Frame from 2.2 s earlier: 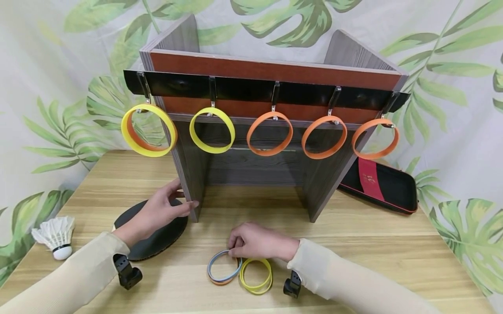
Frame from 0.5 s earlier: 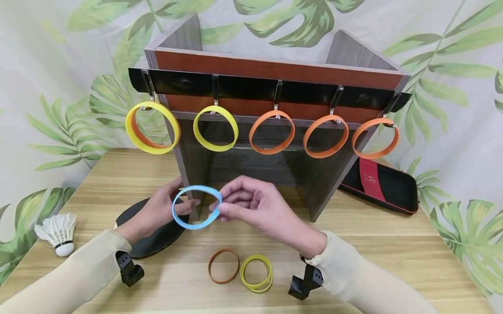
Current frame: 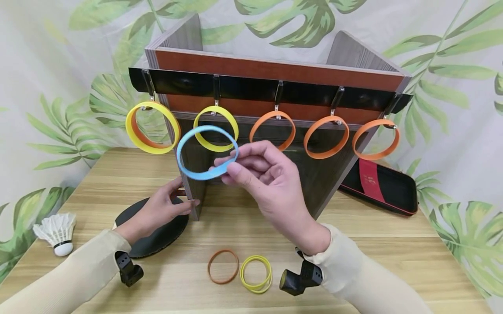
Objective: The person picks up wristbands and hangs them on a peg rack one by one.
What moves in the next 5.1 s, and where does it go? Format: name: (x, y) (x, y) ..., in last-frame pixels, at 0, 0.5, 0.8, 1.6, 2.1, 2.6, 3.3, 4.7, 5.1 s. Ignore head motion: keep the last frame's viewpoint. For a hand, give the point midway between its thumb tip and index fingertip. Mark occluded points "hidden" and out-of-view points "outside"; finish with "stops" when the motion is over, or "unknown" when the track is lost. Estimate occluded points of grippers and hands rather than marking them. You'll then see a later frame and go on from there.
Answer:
blue wristband: (207, 153) (212, 127) (216, 128) stops
yellow wristband: (255, 273) (255, 273) (255, 273) (255, 273) (255, 273) (255, 273) (255, 273) (240, 222) (246, 180)
right hand: (223, 163) (223, 146) (223, 148) (218, 165) (224, 202) (246, 246) (253, 260) (248, 212) (257, 184)

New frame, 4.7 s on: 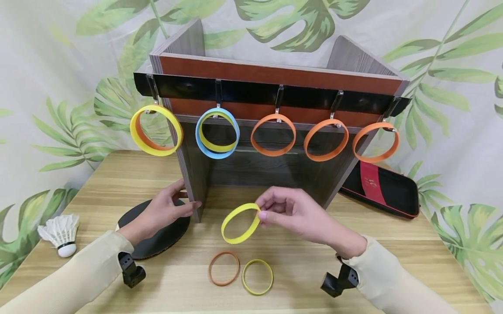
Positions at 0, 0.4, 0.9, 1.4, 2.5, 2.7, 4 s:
yellow wristband: (241, 223) (247, 182) (272, 133) (273, 131) (274, 136) stops
right hand: (249, 213) (258, 186) (278, 152) (278, 150) (253, 202) (250, 228) (263, 263)

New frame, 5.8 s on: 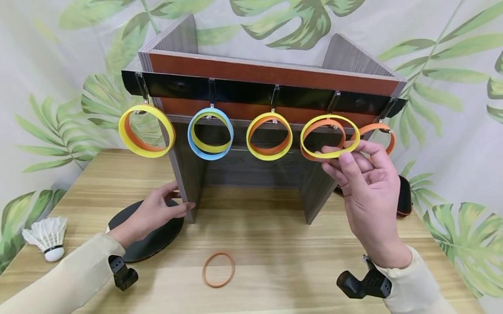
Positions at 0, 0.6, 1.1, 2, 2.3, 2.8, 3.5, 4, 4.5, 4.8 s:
orange wristband: (219, 270) (219, 270) (219, 270) (219, 270) (219, 270) (217, 271) (226, 269) (245, 247) (279, 209) (312, 177)
right hand: (334, 152) (326, 155) (317, 159) (233, 230) (220, 254) (217, 258) (225, 253) (250, 237) (290, 204) (323, 180)

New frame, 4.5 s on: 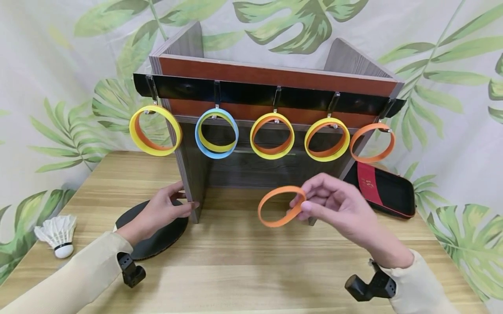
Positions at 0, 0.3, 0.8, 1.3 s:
orange wristband: (281, 207) (313, 176) (374, 136) (376, 141)
right hand: (292, 202) (324, 178) (375, 151) (376, 153)

